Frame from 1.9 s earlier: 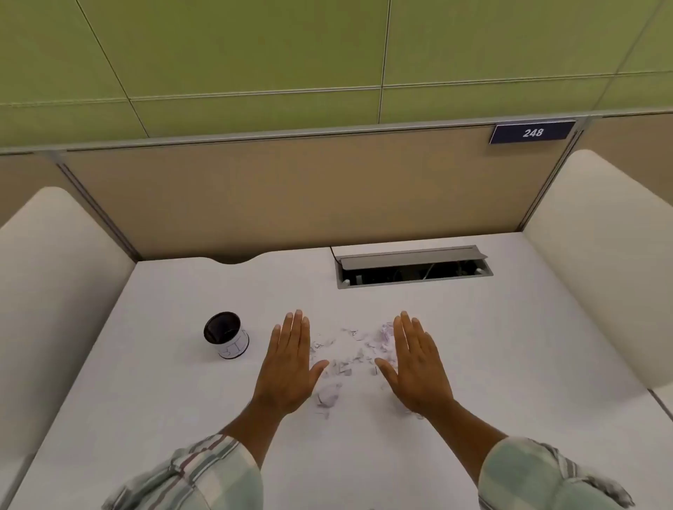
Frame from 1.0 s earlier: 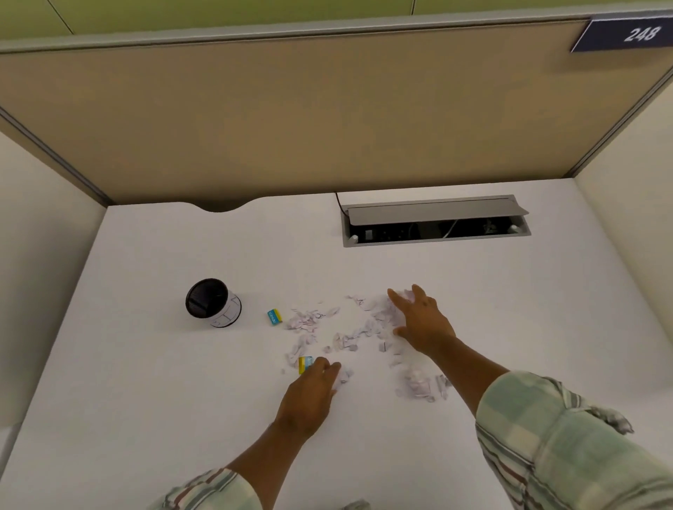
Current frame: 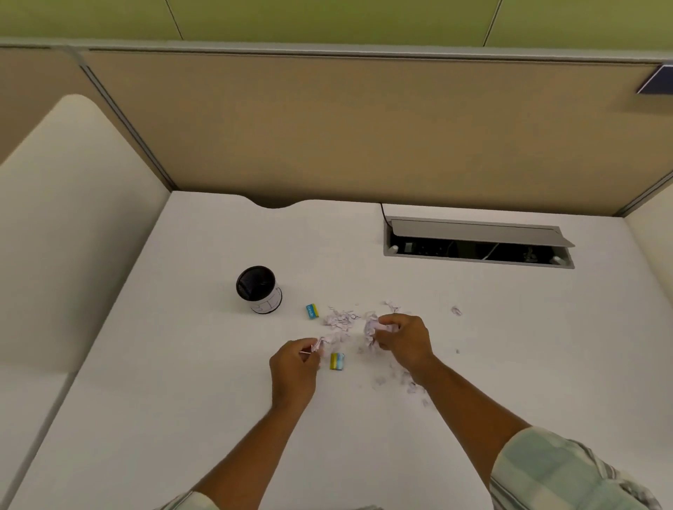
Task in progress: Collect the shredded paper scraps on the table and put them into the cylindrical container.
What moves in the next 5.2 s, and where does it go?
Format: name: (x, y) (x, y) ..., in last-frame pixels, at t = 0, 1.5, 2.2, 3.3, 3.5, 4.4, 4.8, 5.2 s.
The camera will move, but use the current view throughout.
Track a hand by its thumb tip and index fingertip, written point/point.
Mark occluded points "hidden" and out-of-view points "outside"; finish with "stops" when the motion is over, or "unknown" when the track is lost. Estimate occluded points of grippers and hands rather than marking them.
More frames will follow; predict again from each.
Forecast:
shredded white paper scraps: (370, 330) (366, 338) (366, 338) (369, 345) (355, 339) (340, 322) (272, 284) (266, 280)
left hand: (315, 349)/(316, 343) (257, 317)/(254, 314) (314, 364)/(307, 353) (341, 346)/(335, 314) (335, 339)/(338, 324) (309, 319)/(308, 310) (253, 283)/(248, 279) (245, 285)/(240, 275)
right hand: (369, 332)/(374, 325) (321, 295)/(320, 288) (440, 390)/(461, 372) (393, 318)/(407, 301) (364, 335)/(381, 305) (341, 317)/(343, 310) (264, 285)/(262, 277) (253, 279)/(259, 268)

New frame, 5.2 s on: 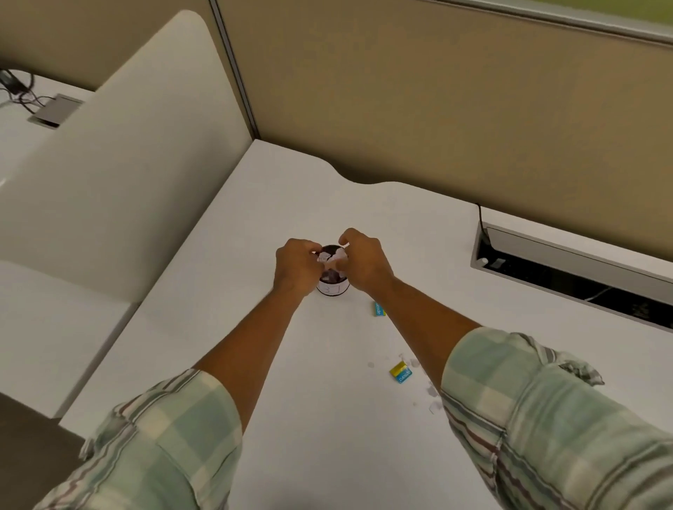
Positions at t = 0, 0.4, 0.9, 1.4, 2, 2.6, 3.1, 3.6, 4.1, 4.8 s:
shredded white paper scraps: (332, 258) (331, 265) (446, 377) (446, 377) (453, 368) (449, 377) (459, 357) (355, 278) (302, 279) (331, 257)
left hand: (323, 266)/(320, 253) (323, 271)/(326, 261) (377, 354)/(371, 336) (411, 369)/(388, 319) (455, 396)/(433, 323) (447, 373)/(443, 361) (425, 361)/(422, 354) (328, 287)/(324, 280) (295, 279)/(292, 273) (330, 256)/(330, 252)
right hand: (334, 262)/(342, 252) (375, 269)/(371, 263) (527, 399)/(531, 395) (501, 465)/(555, 455) (456, 394)/(494, 350) (478, 385)/(474, 388) (471, 370)/(484, 378) (364, 283)/(370, 285) (326, 271)/(329, 266) (373, 277)/(364, 269)

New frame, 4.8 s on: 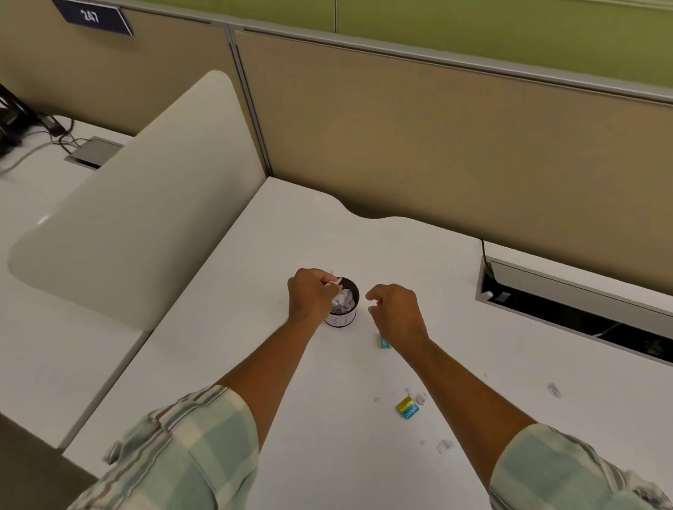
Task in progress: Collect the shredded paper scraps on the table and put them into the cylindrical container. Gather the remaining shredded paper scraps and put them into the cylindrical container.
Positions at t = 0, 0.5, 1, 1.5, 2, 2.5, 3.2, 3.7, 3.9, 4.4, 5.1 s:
shredded white paper scraps: (339, 289) (348, 298) (461, 412) (461, 412) (461, 412) (460, 426) (446, 418) (470, 444) (475, 452) (469, 452) (477, 452)
left hand: (338, 288)/(337, 284) (347, 298)/(336, 284) (344, 308)/(341, 299) (416, 339)/(406, 310) (443, 386)/(423, 344) (457, 394)/(440, 353) (448, 409)/(441, 369) (467, 475)/(465, 430) (438, 439)/(432, 411) (457, 469)/(444, 419) (474, 445)/(462, 438)
right hand: (379, 309)/(370, 301) (427, 374)/(420, 368) (458, 408)/(459, 398) (495, 430)/(515, 399) (542, 400)/(577, 385) (465, 381)/(486, 356) (450, 402)/(445, 367) (484, 464)/(478, 425) (526, 450)/(527, 425) (486, 439)/(500, 422) (479, 460)/(477, 456)

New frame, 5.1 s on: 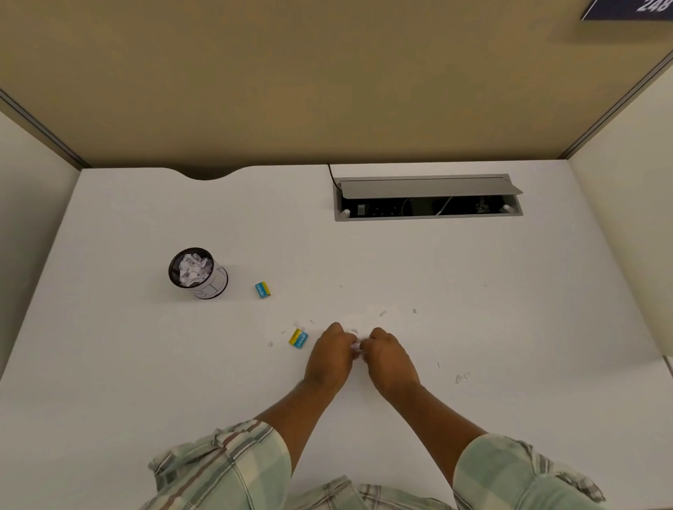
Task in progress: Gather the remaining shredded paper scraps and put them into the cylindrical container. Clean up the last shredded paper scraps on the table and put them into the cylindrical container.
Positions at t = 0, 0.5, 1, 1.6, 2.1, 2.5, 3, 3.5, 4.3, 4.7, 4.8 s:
shredded white paper scraps: (357, 346) (361, 355) (325, 342) (185, 273) (163, 274) (176, 268) (188, 266) stops
left hand: (356, 341)/(349, 341) (342, 353)/(339, 363) (297, 348)/(298, 353) (160, 300)/(161, 306) (137, 286)/(138, 293) (165, 267)/(167, 270) (170, 266)/(185, 266) (192, 266)/(203, 263) (296, 377)/(277, 335) (328, 411)/(304, 364) (341, 417)/(318, 369)
right hand: (362, 351)/(363, 349) (383, 353)/(379, 359) (349, 346)/(348, 348) (214, 273)/(208, 279) (198, 269)/(186, 274) (219, 252)/(209, 253) (284, 280)/(274, 280) (319, 294)/(309, 291) (342, 339)/(313, 319) (391, 371)/(356, 342) (394, 373)/(361, 346)

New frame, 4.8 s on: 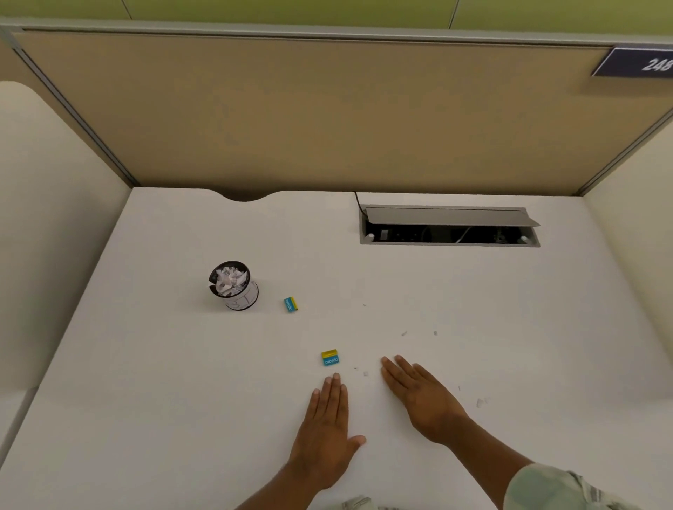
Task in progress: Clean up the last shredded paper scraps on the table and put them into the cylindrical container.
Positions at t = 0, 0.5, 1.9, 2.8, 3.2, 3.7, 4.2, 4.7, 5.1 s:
shredded white paper scraps: (228, 280) (228, 280) (228, 280) (394, 392) (391, 391) (375, 391) (378, 391) (376, 390) (372, 391)
left hand: (365, 433)/(342, 383) (389, 343)/(375, 314) (349, 419)/(335, 377) (335, 418)/(323, 386) (336, 404)/(322, 379) (345, 394)/(333, 366) (367, 401)/(361, 381) (361, 401)/(347, 373) (369, 393)/(368, 391)
right hand: (417, 392)/(385, 363) (427, 341)/(431, 316) (470, 408)/(488, 382) (411, 380)/(419, 354) (415, 368)/(424, 339) (393, 400)/(395, 373) (380, 408)/(385, 383) (381, 407)/(385, 377) (381, 395)/(376, 393)

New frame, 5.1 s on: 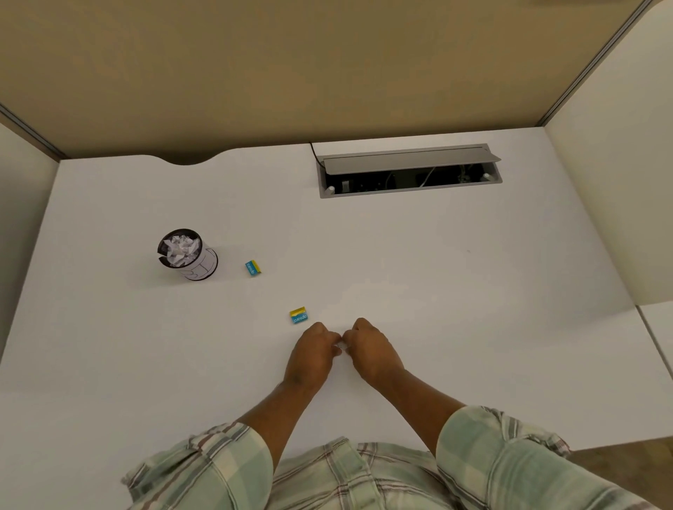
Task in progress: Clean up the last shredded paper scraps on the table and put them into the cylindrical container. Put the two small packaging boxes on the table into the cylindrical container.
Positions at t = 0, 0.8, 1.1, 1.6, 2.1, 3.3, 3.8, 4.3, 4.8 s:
shredded white paper scraps: (343, 342) (350, 343) (304, 306) (178, 250) stops
left hand: (339, 344)/(339, 342) (299, 348)/(304, 353) (255, 320)/(259, 324) (159, 256)/(163, 256) (166, 252)/(156, 253) (286, 324)/(281, 319) (316, 365)/(309, 354) (307, 351)/(306, 355) (311, 332)/(306, 328)
right hand: (351, 344)/(346, 343) (354, 348)/(357, 348) (303, 316)/(308, 313) (189, 250)/(188, 248) (193, 241)/(181, 240) (335, 309)/(334, 311) (357, 344)/(358, 342) (362, 339)/(362, 345) (338, 335)/(333, 332)

